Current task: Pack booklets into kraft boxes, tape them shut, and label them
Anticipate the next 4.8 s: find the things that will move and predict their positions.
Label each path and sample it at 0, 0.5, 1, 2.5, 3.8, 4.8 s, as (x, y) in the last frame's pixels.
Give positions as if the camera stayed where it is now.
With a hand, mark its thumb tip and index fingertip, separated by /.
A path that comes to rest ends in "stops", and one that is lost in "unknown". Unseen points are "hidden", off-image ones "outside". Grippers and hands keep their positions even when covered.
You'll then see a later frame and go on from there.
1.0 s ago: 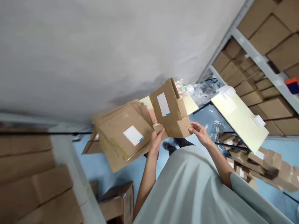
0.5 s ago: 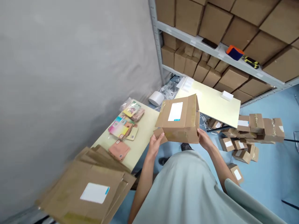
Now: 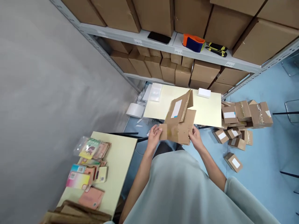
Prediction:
kraft cardboard box: (179, 118) (186, 105) (183, 102) (189, 105) stops
left hand: (162, 127)/(159, 125) (177, 112)/(177, 109) (168, 97)/(168, 101) (176, 102)/(175, 107) (185, 113)/(184, 106) (182, 103)/(181, 102)
right hand: (185, 130)/(184, 127) (183, 107)/(183, 110) (194, 103)/(198, 106) (203, 108)/(204, 109) (195, 115)/(197, 110) (200, 105)/(199, 105)

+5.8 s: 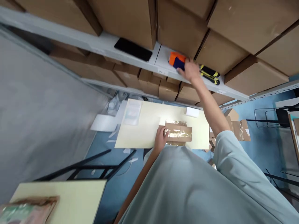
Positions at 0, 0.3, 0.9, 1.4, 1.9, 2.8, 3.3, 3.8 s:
orange and blue tape dispenser: (179, 62) (180, 63) (181, 135) (182, 139) (183, 144) (183, 135) (185, 134) (187, 135)
left hand: (168, 132)/(167, 129) (168, 133)/(168, 129) (168, 133)/(168, 129) (172, 136)/(172, 138) (172, 139)/(172, 139) (161, 133)/(161, 133) (166, 134)/(164, 133) (182, 140)/(176, 125)
right hand: (175, 69)/(183, 62) (180, 73)/(185, 66) (182, 140)/(184, 139) (185, 146)/(185, 143) (185, 151)/(189, 147) (181, 141)/(190, 139) (183, 139)/(190, 137) (184, 141)/(188, 137)

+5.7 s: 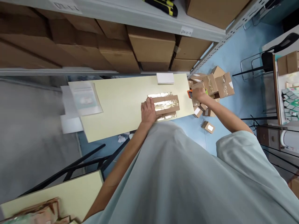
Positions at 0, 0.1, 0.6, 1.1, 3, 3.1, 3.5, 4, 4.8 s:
kraft cardboard box: (164, 106) (163, 106) (157, 109) (155, 110) (154, 107) stops
orange and blue tape dispenser: (194, 93) (190, 88) outside outside hidden hidden hidden hidden outside
left hand: (164, 114)/(150, 98) (163, 114)/(150, 98) (153, 118)/(144, 102) (153, 118)/(142, 103) (149, 105)/(136, 103) (151, 106)/(140, 105) (147, 105)/(140, 104) (145, 105)/(140, 103) (142, 117)/(139, 114)
right hand: (186, 100)/(190, 96) (185, 94)/(190, 90) (103, 2)/outside outside (159, 101)/(169, 94) (157, 102)/(170, 95) (152, 103)/(166, 93) (164, 99)/(165, 98) (166, 112)/(167, 110)

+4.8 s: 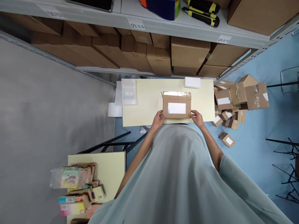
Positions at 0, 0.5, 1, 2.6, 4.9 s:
booklet in white foam sleeve: (129, 91) (129, 91) (129, 91) (129, 91) (121, 93)
left hand: (167, 114)/(164, 110) (161, 104)/(162, 102) unknown
right hand: (188, 113)/(189, 112) (189, 103)/(189, 105) (192, 105)/(193, 107) (191, 108)/(190, 108) (110, 95)/(125, 94)

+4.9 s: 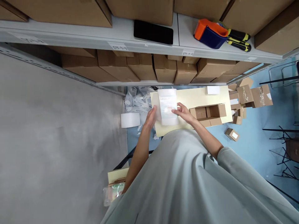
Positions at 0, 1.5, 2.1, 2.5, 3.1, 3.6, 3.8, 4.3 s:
booklet in white foam sleeve: (168, 107) (217, 110) (220, 113) (221, 120) (203, 111) (202, 111) (205, 111) (205, 111)
left hand: (159, 107)/(163, 107) (220, 111)/(211, 111) (222, 117)/(215, 113) (219, 120)/(216, 116) (202, 121)/(195, 112) (202, 122)/(196, 114) (199, 121)/(190, 113) (207, 125)/(200, 114)
right hand: (170, 111)/(174, 107) (217, 112)/(215, 108) (219, 117)/(219, 113) (219, 119)/(218, 117) (207, 112)/(203, 109) (205, 111)/(202, 107) (215, 110)/(214, 104) (221, 116)/(216, 112)

